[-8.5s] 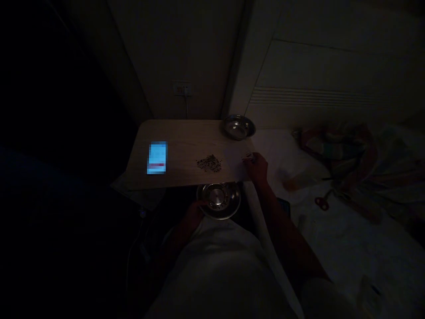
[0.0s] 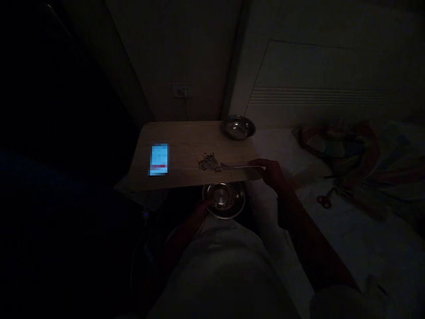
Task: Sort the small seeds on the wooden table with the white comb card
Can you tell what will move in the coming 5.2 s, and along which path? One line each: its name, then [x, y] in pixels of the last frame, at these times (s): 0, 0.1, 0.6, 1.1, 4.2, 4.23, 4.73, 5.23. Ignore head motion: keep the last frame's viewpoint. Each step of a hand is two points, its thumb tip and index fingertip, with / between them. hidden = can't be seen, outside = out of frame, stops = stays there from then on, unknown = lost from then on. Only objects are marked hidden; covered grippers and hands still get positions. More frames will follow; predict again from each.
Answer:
white comb card: [244, 167] [247, 169] [252, 182] [251, 178] hidden hidden [257, 171] [258, 168]
left hand: [215, 202]/[215, 199] [215, 202]/[215, 200] [215, 210]/[212, 204] [214, 204]/[215, 199] [210, 218]/[209, 211] stops
right hand: [254, 167]/[249, 165] [257, 168]/[251, 167] [262, 181]/[257, 178] [260, 181]/[258, 179] unknown

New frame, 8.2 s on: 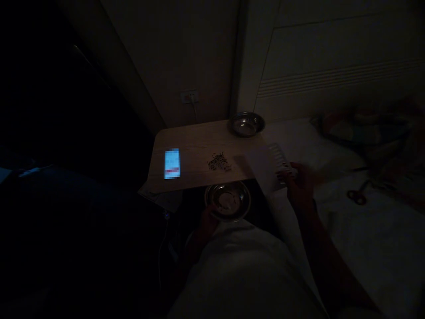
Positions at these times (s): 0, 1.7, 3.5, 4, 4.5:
white comb card: [268, 167] [262, 167] [260, 161] [248, 153] [231, 147]
left hand: [220, 216]/[214, 209] [219, 216]/[214, 207] [222, 210]/[221, 207] [221, 206]/[221, 205] [219, 205]/[222, 207]
right hand: [282, 173]/[287, 167] [276, 172]/[280, 166] [271, 166]/[275, 158] [259, 156]/[261, 151] [241, 146]/[238, 143]

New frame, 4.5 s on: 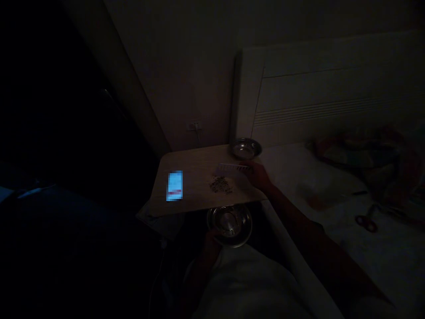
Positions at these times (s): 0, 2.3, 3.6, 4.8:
white comb card: [232, 169] hidden [219, 159] [220, 161]

